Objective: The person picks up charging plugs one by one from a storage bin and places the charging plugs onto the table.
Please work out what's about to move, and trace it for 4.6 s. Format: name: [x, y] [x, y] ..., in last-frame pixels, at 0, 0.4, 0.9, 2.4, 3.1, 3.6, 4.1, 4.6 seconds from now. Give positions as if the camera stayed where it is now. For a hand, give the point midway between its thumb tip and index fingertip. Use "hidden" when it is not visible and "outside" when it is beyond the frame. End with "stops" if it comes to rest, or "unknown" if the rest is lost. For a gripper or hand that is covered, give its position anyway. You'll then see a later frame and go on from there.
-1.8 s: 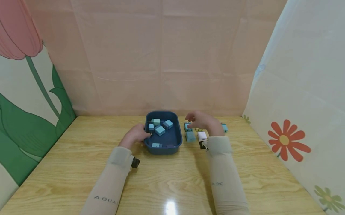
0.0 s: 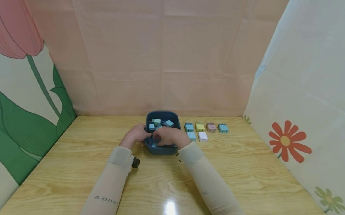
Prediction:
light blue charging plug: [155, 145] [156, 142] [159, 143] [161, 143] [160, 143] [161, 141] [163, 138] [167, 134]
right hand: [164, 143] [163, 144] [167, 143] [169, 143] [168, 143] [169, 140] [171, 137] [175, 134]

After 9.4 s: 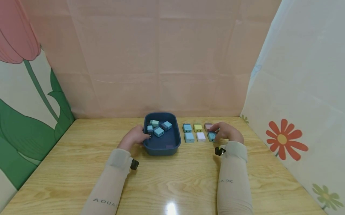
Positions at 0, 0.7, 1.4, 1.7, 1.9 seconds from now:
right hand: [221, 136] [219, 128] [205, 123] [198, 122] [192, 123]

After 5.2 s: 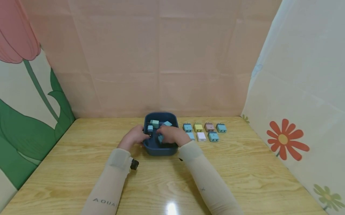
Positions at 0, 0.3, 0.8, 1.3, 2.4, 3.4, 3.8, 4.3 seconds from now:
light blue charging plug: [161, 138] [161, 139] [161, 139] [161, 140] [162, 140] [163, 138] [164, 135] [173, 127]
right hand: [168, 138] [168, 139] [169, 140] [169, 140] [169, 140] [170, 137] [171, 135] [180, 125]

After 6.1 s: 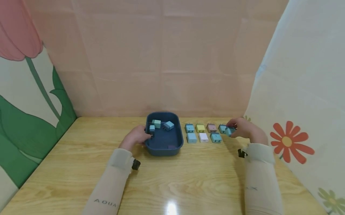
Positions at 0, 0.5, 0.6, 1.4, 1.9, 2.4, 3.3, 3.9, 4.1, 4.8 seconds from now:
light blue charging plug: [230, 131] [231, 133] [230, 133] [230, 138] stops
right hand: [237, 131] [238, 132] [238, 133] [237, 137] [236, 138] [235, 138] [235, 138] [235, 138] stops

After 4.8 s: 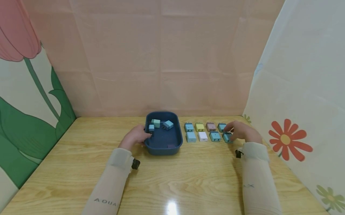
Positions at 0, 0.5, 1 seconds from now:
right hand: [236, 135] [236, 128] [230, 123]

